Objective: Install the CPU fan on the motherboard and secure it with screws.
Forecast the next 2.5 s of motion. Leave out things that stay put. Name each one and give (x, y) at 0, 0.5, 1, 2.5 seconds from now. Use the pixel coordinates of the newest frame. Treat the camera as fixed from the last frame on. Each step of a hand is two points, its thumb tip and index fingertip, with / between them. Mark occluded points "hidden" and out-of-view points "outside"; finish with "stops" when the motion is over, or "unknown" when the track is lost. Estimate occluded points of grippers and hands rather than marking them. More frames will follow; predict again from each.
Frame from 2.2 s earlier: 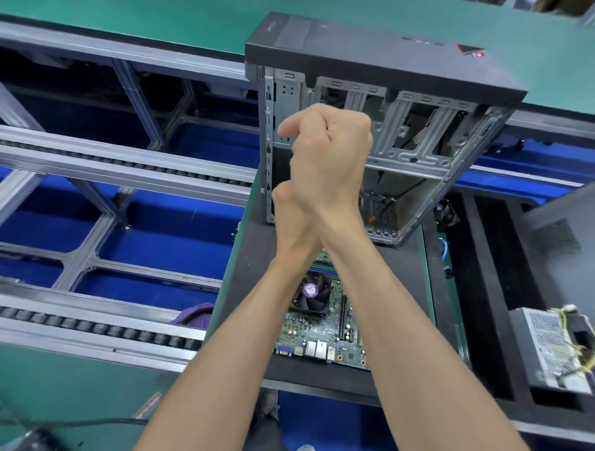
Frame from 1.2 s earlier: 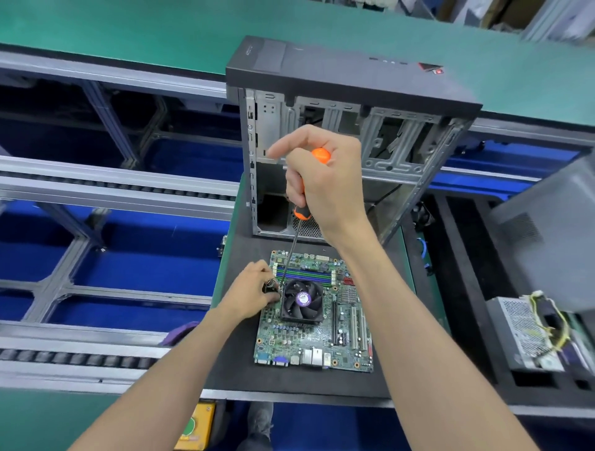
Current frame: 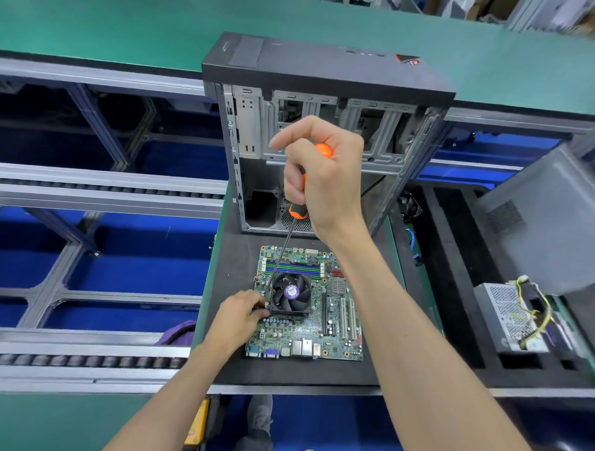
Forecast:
orange-handled screwdriver: (299, 206) (330, 199) (391, 223) (374, 233)
left hand: (267, 308)/(263, 305) (260, 309)/(259, 307) (316, 287)/(306, 288) (307, 296)/(312, 308)
right hand: (292, 157)/(275, 149) (327, 146)/(312, 137) (393, 173)/(382, 171) (368, 182)/(354, 181)

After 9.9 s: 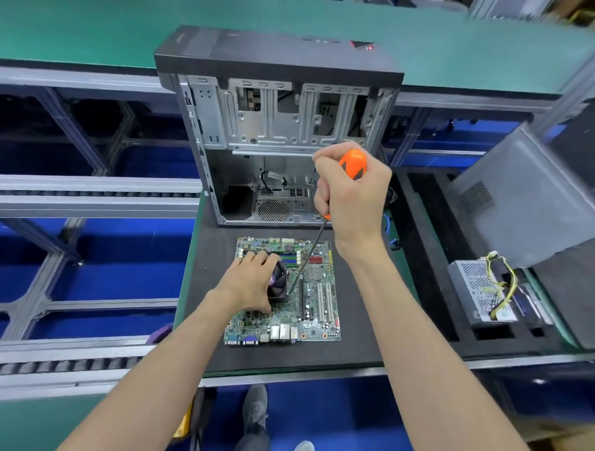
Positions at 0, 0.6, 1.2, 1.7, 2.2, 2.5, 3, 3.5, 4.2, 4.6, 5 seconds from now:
orange-handled screwdriver: (332, 209) (351, 199) (359, 188) (375, 253) (378, 242) (374, 242) stops
left hand: (270, 312)/(275, 259) (269, 310)/(270, 267) (270, 309)/(274, 260) (271, 309)/(275, 260) (270, 310)/(273, 264) (269, 308)/(274, 263) (303, 254)/(290, 244) (297, 254)/(289, 248) (289, 253)/(278, 253) (252, 253)/(237, 252) (247, 246)/(229, 257)
right hand: (319, 167)/(317, 170) (340, 153)/(338, 152) (338, 182)/(355, 195) (366, 238)/(370, 230) (370, 226)/(380, 233) (368, 226)/(375, 230) (370, 238)/(374, 231) (361, 247)/(375, 226) (307, 267)/(322, 243) (305, 267)/(324, 241) (307, 266)/(332, 263)

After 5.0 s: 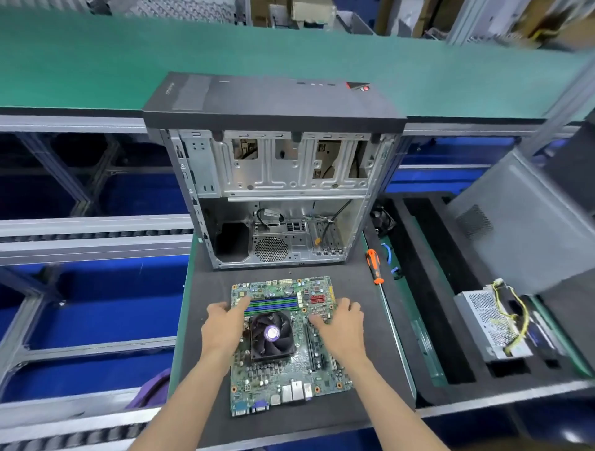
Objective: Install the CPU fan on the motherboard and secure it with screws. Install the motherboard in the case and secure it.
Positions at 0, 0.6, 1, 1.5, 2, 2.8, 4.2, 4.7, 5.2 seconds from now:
green motherboard with CPU fan: (289, 343) (291, 337) (305, 334) (316, 328) (322, 332) (304, 321) (315, 318) (314, 314) (299, 286)
open computer case: (276, 175) (276, 175) (276, 175) (276, 175) (275, 175) (278, 171) (277, 241) (276, 243) (285, 243)
left hand: (248, 295)/(228, 305) (277, 317)/(241, 290) (280, 311)/(252, 282) (269, 257)/(268, 258) (258, 166)/(261, 171) (279, 171)/(281, 175) (272, 214)/(273, 218) (267, 218)/(264, 222) (254, 220)/(252, 227)
right hand: (312, 311)/(337, 304) (316, 309)/(342, 303) (335, 312)/(351, 300) (351, 324)/(359, 306) (359, 323)/(371, 305) (335, 304)/(352, 290) (349, 287)/(367, 275) (350, 280)/(368, 269) (330, 256)/(336, 252)

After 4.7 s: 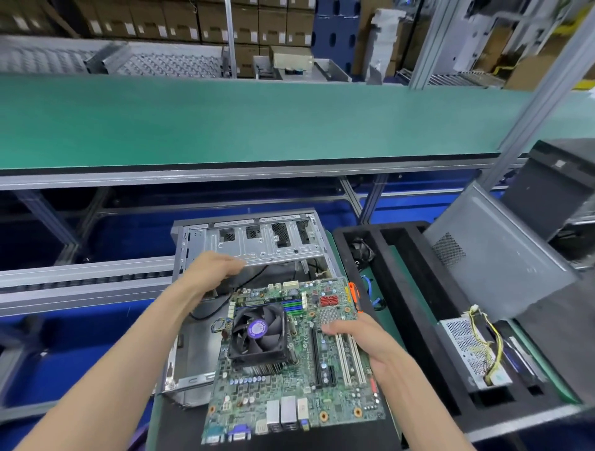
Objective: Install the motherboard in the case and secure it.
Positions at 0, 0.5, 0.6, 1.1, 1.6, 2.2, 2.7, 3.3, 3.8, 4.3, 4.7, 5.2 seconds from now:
green motherboard with CPU fan: (290, 355) (273, 329) (268, 329) (263, 329) (269, 321) (267, 311) (271, 303) (266, 302) (265, 303) (267, 307) (269, 306) (265, 312)
left hand: (243, 262)/(241, 267) (225, 269)/(229, 272) (223, 282)/(227, 279) (220, 279)/(214, 276) (230, 271)/(220, 272) (203, 281)/(213, 285) (275, 318)/(265, 319) (275, 336)/(269, 328) (248, 347)/(238, 361) (214, 352)/(206, 362) (221, 318)/(213, 332) (231, 333)/(219, 330)
right hand: (320, 321)/(342, 306) (300, 299)/(308, 292) (293, 301)/(303, 297) (300, 283)/(301, 282) (297, 295)/(309, 290) (302, 302)/(308, 295) (305, 295)/(310, 292) (299, 291)/(308, 288) (295, 289)/(308, 282) (296, 286)/(316, 270) (294, 289)/(315, 267) (291, 301)/(312, 283)

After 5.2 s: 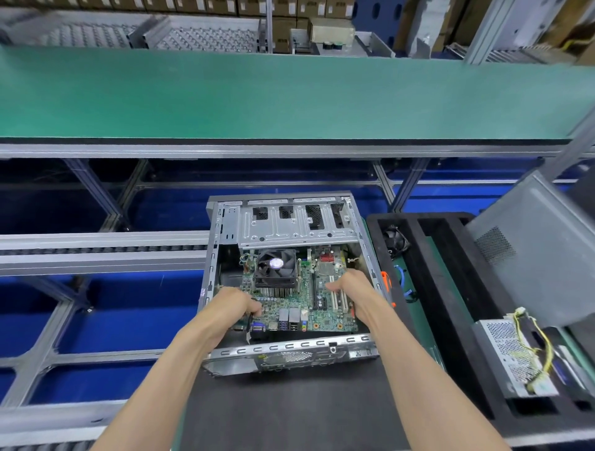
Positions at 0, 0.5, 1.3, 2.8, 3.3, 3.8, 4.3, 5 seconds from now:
left hand: (261, 310)/(250, 307) (268, 326)/(254, 329) (272, 340)/(258, 345) (256, 315)/(270, 322) (253, 319)/(261, 325) (257, 313)/(260, 323) (248, 327)/(259, 322) (254, 324)/(259, 317)
right hand: (323, 285)/(344, 268) (327, 291)/(338, 278) (327, 290)/(337, 283) (328, 286)/(323, 287) (326, 293)/(322, 294) stops

